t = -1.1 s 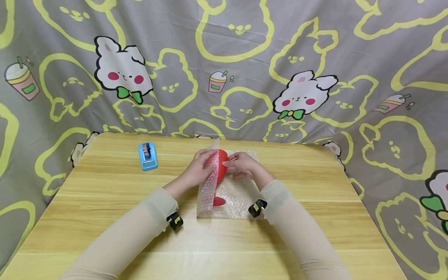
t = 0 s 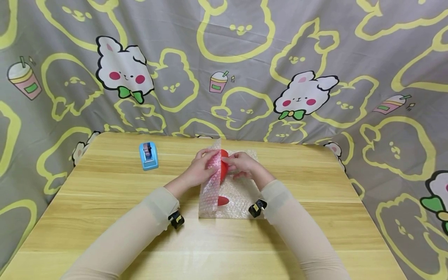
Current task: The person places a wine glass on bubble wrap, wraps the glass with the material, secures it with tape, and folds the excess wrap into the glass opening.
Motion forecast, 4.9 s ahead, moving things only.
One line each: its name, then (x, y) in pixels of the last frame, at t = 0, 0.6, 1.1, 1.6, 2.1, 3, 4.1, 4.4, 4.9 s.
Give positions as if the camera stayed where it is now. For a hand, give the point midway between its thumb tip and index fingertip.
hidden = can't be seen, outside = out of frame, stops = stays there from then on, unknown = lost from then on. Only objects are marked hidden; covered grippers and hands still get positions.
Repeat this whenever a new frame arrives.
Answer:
left hand: (219, 159) (217, 157) (209, 160) stops

